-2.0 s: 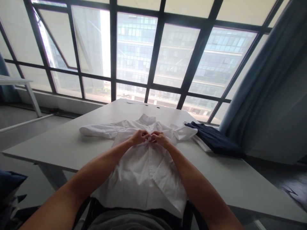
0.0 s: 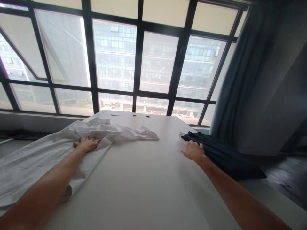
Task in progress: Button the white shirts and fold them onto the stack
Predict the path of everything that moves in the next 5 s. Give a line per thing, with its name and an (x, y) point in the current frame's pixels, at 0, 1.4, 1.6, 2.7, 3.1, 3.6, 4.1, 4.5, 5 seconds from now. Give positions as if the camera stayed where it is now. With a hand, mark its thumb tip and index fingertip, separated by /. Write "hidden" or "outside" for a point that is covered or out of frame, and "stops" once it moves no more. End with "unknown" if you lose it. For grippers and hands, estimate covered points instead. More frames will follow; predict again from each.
white long-sleeved shirt: (60, 153) (39, 170) stops
navy polo shirt: (223, 157) (155, 181) (142, 193) (143, 199) (142, 199) (143, 205) (145, 209) stops
left hand: (101, 138)/(94, 138) (129, 189)/(133, 181) (119, 215)/(132, 204) (125, 181)/(124, 176) (115, 169)/(111, 167) (127, 177)/(129, 174) (133, 164)/(134, 159) (139, 165)/(136, 160) (132, 166)/(130, 161)
right hand: (182, 149)/(184, 145) (170, 160)/(165, 156) (174, 160)/(170, 153) (164, 174)/(163, 167) (183, 174)/(172, 166) (158, 170)/(161, 175) (149, 159)/(154, 166) (157, 154)/(156, 155) (158, 161)/(159, 151)

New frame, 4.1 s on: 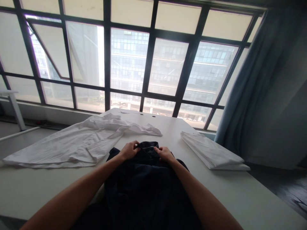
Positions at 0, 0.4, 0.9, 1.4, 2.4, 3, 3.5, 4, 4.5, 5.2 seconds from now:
left hand: (140, 147)/(140, 144) (145, 146)/(143, 144) (140, 148)/(138, 146) (134, 138)/(133, 135) (133, 143)/(134, 142) (143, 161)/(144, 158) (145, 154)/(145, 151) (144, 155)/(145, 156) (141, 143)/(139, 146) (149, 151)/(142, 155)
right hand: (152, 146)/(156, 152) (159, 142)/(158, 143) (159, 146)/(161, 140) (159, 147)/(158, 146) (163, 144)/(161, 144) (146, 155)/(150, 157) (148, 152)/(148, 155) (149, 155)/(150, 156) (159, 146)/(159, 147) (147, 153)/(148, 158)

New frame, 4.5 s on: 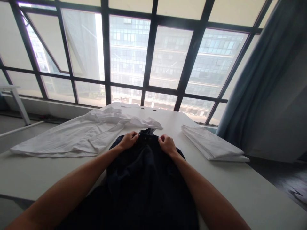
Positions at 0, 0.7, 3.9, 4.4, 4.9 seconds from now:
navy polo shirt: (145, 178) (145, 179) (101, 118) (99, 123) (96, 127)
white button-up shirt: (211, 142) (211, 142) (211, 142) (211, 142) (209, 136)
left hand: (141, 136)/(139, 139) (149, 144)/(142, 147) (112, 129)/(109, 125) unknown
right hand: (159, 140)/(159, 140) (147, 145)/(149, 151) (159, 133)/(160, 126) (204, 147)/(204, 146) (217, 134)/(214, 133)

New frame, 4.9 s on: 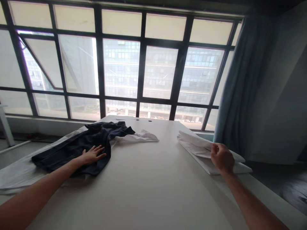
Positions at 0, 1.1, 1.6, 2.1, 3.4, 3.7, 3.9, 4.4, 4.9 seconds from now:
white button-up shirt: (206, 148) (136, 189) (134, 193) (138, 196) (139, 203) (135, 201) (135, 199) (136, 204) (134, 207)
left hand: (105, 154)/(105, 148) (126, 155)/(126, 152) (117, 167)/(121, 172) (131, 173)/(132, 170) (132, 190)/(126, 188) (85, 130)/(88, 141) (74, 127)/(77, 124) (137, 178)/(140, 172) (139, 175)/(143, 172)
right hand: (214, 144)/(211, 144) (158, 187)/(155, 163) unknown

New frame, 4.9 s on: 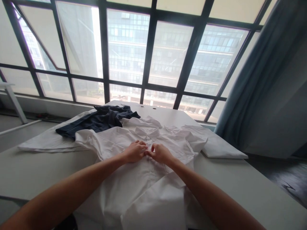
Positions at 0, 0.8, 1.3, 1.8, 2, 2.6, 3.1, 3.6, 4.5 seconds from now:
left hand: (146, 152)/(150, 150) (149, 149)/(148, 152) (148, 148)/(149, 149) (146, 143)/(144, 144) (153, 157)/(143, 159) (152, 163)/(150, 165) (149, 188)/(144, 183) (145, 149)/(146, 146) (148, 148)/(147, 150)
right hand: (146, 153)/(152, 152) (152, 148)/(152, 150) (156, 149)/(155, 152) (151, 162)/(154, 167) (154, 161)/(156, 165) (154, 164)/(156, 167) (156, 146)/(155, 145) (152, 154)/(149, 156) (149, 146)/(148, 155)

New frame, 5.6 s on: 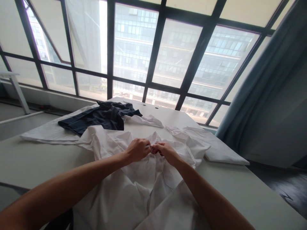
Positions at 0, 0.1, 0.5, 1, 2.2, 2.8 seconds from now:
left hand: (150, 147)/(150, 148) (150, 147)/(150, 150) (150, 146)/(149, 150) (150, 139)/(150, 143) (137, 141)/(134, 141) (131, 144)/(128, 141)
right hand: (153, 146)/(152, 151) (153, 147)/(152, 152) (152, 150)/(153, 155) (149, 148)/(150, 153) (181, 140)/(186, 139) (182, 145)/(182, 142)

